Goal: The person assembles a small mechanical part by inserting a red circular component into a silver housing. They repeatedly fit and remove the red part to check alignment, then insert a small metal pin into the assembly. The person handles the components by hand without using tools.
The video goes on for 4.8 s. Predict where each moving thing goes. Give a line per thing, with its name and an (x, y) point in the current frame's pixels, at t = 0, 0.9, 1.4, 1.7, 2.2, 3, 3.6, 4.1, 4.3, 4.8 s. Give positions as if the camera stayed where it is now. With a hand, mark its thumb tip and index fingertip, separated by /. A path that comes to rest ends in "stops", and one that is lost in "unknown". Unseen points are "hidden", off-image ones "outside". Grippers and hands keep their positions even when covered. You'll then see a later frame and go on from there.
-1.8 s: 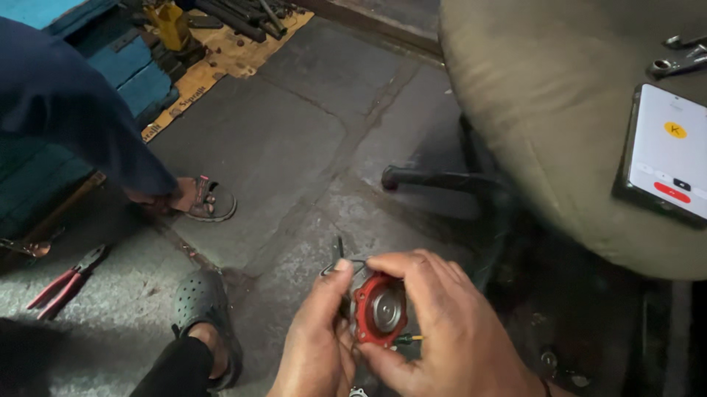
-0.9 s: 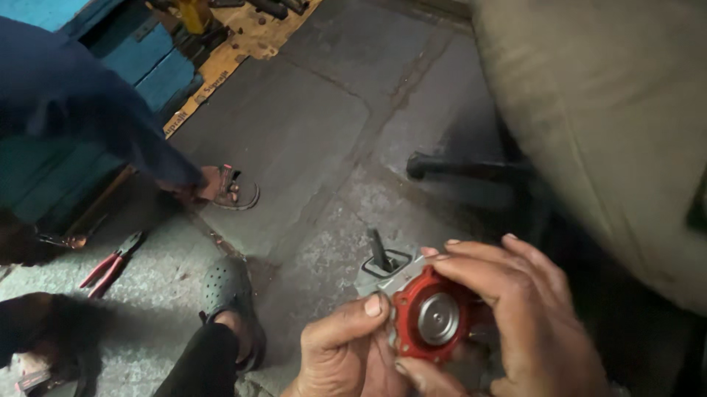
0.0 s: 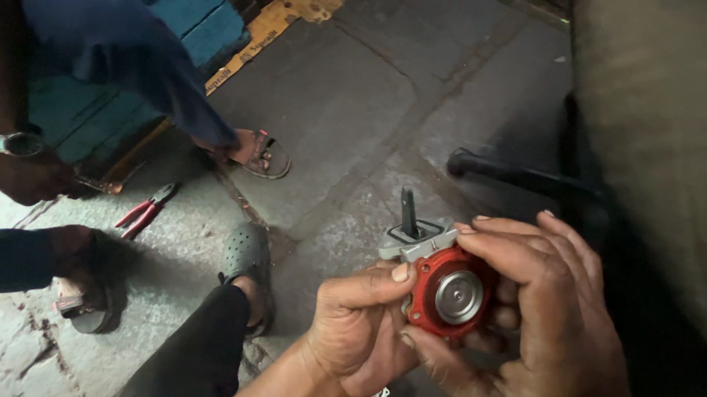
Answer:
silver pump housing with lever: (418, 245) (400, 237) (393, 250) (395, 232) (392, 230) (370, 227) (383, 234) (367, 230) (357, 227) (365, 230)
red circular diaphragm with metal center: (453, 293) (443, 278) (436, 293) (436, 273) (432, 271) (409, 263) (422, 266) (409, 263) (396, 261) (396, 270)
left hand: (405, 265)/(463, 262) (394, 265)/(447, 252) (397, 288)/(445, 238) (409, 267)/(454, 235) (394, 263)/(453, 257) (376, 251)/(431, 240) (403, 277)/(418, 222) (388, 267)/(402, 221) (368, 253)/(411, 244) (361, 255)/(421, 253)
right hand: (414, 331)/(474, 242) (408, 319)/(470, 226) (477, 292)/(461, 239) (416, 330)/(471, 226) (407, 321)/(465, 215) (389, 330)/(453, 207) (395, 312)/(451, 208) (391, 324)/(445, 204) (394, 324)/(445, 208) (399, 313)/(431, 237)

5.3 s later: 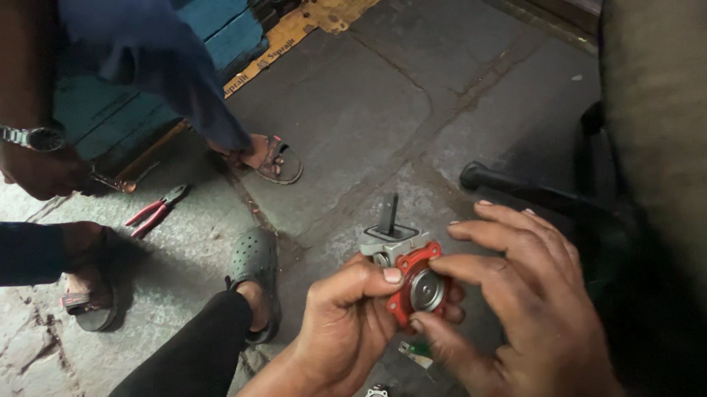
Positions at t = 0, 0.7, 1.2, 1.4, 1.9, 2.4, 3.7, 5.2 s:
silver pump housing with lever: (392, 244) (384, 225) (363, 218) (363, 218) (367, 224) (359, 224) (359, 227) (345, 226)
red circular diaphragm with metal center: (422, 289) (420, 257) (401, 246) (401, 247) (398, 254) (398, 249) (393, 260) (385, 259)
left hand: (387, 274)/(444, 274) (389, 245)/(429, 237) (376, 236)/(407, 219) (380, 239)/(397, 212) (366, 249)/(387, 220) (360, 247)/(381, 220) (355, 248)/(381, 240) (346, 251)/(374, 241)
right hand: (418, 319)/(443, 267) (413, 312)/(444, 220) (398, 287)/(427, 207) (386, 286)/(423, 207) (394, 291)/(428, 216) (389, 305)/(419, 211) (388, 308)/(409, 204) (375, 300)/(404, 215)

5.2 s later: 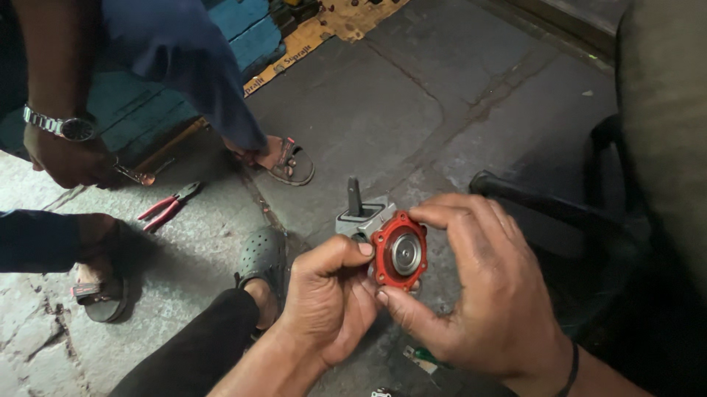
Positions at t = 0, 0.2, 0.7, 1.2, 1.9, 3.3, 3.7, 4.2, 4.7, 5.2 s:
silver pump housing with lever: (362, 222) (366, 221) (365, 222) (365, 222) (372, 224) (370, 227) (375, 223) stops
left hand: (362, 245)/(390, 238) (367, 246)/(390, 237) (365, 247)/(392, 235) (361, 243)/(402, 232) (367, 245)/(403, 244) (336, 209)/(390, 215) (342, 210)/(379, 218) (353, 218)/(384, 223) (363, 224)/(391, 223) (375, 244)/(395, 220)

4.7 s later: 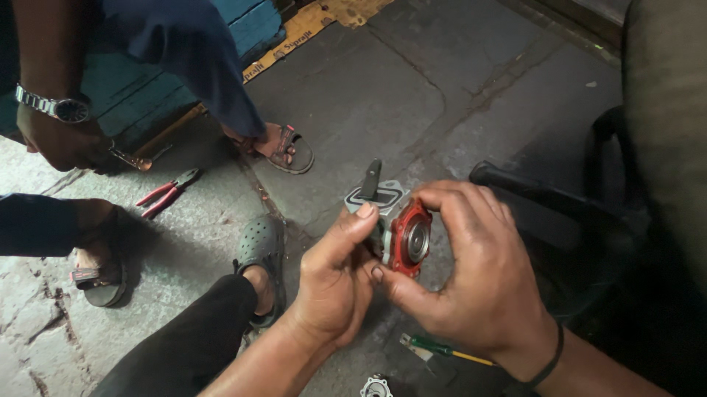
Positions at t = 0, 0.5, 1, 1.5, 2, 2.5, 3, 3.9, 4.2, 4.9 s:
silver pump housing with lever: (377, 210) (374, 209) (373, 216) (350, 203) (343, 201) (339, 201) (347, 206) (356, 213) (365, 219) (347, 202)
red circular diaphragm with metal center: (412, 238) (412, 240) (421, 244) (394, 227) (385, 226) (376, 228) (382, 235) (388, 247) (391, 258) (374, 240)
left hand: (360, 209)/(389, 208) (373, 228)/(394, 205) (408, 257)/(431, 206) (376, 227)/(405, 208) (353, 216)/(399, 208) (344, 216)/(392, 206) (346, 220)/(394, 212) (361, 231)/(409, 233) (362, 233)/(407, 240) (341, 213)/(401, 232)
right hand: (387, 276)/(420, 195) (388, 275)/(418, 198) (399, 285)/(420, 195) (388, 285)/(419, 181) (386, 304)/(404, 207) (391, 290)/(398, 222) (386, 315)/(388, 238) (388, 298)/(395, 229) (384, 305)/(392, 261) (411, 258)/(441, 257)

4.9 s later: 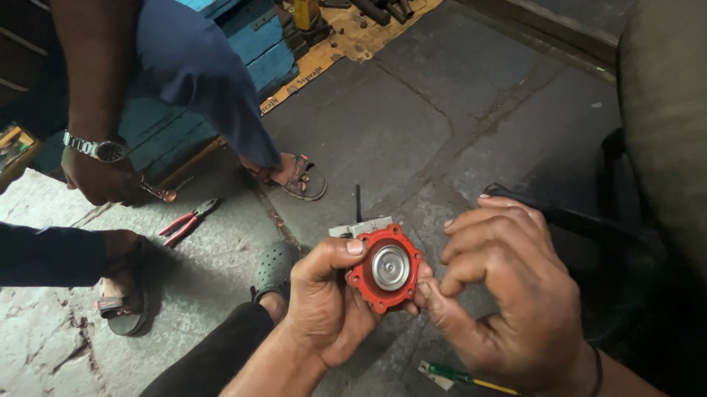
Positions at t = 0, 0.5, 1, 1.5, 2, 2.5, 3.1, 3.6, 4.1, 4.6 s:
silver pump housing with lever: (360, 232) (360, 236) (359, 240) (350, 237) (350, 232) (367, 238) (374, 245) (352, 240) (359, 244) (327, 247)
red circular diaphragm with metal center: (387, 268) (387, 273) (384, 278) (379, 271) (382, 263) (404, 270) (411, 272) (393, 262) (400, 266) (364, 263)
left hand: (355, 243)/(412, 259) (355, 247)/(411, 252) (354, 254)/(404, 259) (353, 250)/(389, 252) (354, 245)/(399, 253) (389, 262)/(402, 251) (403, 270)/(413, 251) (373, 246)/(403, 252) (382, 249)/(405, 253) (341, 247)/(361, 239)
right hand: (423, 285)/(452, 284) (402, 310)/(431, 246) (407, 313)/(415, 266) (416, 305)/(400, 265) (434, 273)/(451, 251) (425, 266)/(431, 225) (448, 274)/(441, 228) (460, 269)/(452, 255) (446, 276)/(450, 245) outside

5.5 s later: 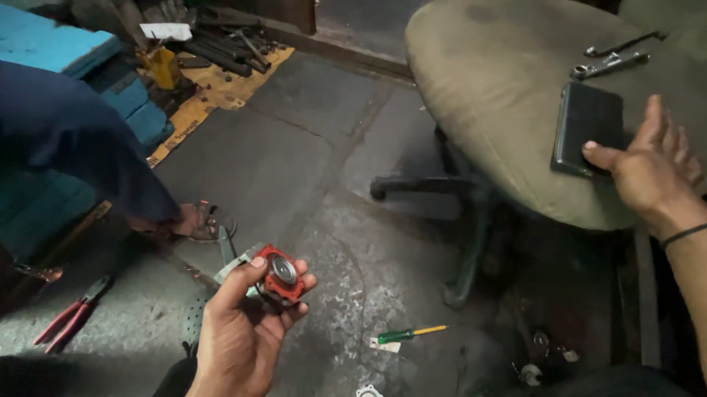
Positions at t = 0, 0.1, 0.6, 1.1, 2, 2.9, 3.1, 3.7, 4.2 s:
silver pump housing with lever: (243, 268) (241, 268) (239, 272) (236, 271) (339, 284) (349, 320) (355, 320) (361, 308) (361, 309)
red circular diaphragm with metal center: (281, 273) (279, 275) (278, 276) (275, 275) (371, 306) (377, 319) (388, 323) (401, 329) (401, 329)
left hand: (258, 263)/(277, 257) (256, 263)/(276, 258) (253, 267)/(275, 258) (251, 265)/(274, 256) (363, 295)/(368, 279) (340, 291)/(382, 307) (344, 294)/(383, 314) (374, 308)/(375, 314) (375, 310)/(375, 310)
right hand: (585, 151)/(665, 100) (585, 152)/(662, 105) (609, 142)/(664, 109) (599, 161)/(663, 114) (371, 352)/(365, 266) (379, 369)/(379, 284) (388, 370)/(389, 282) (408, 366)/(390, 301) (408, 375)/(395, 299)

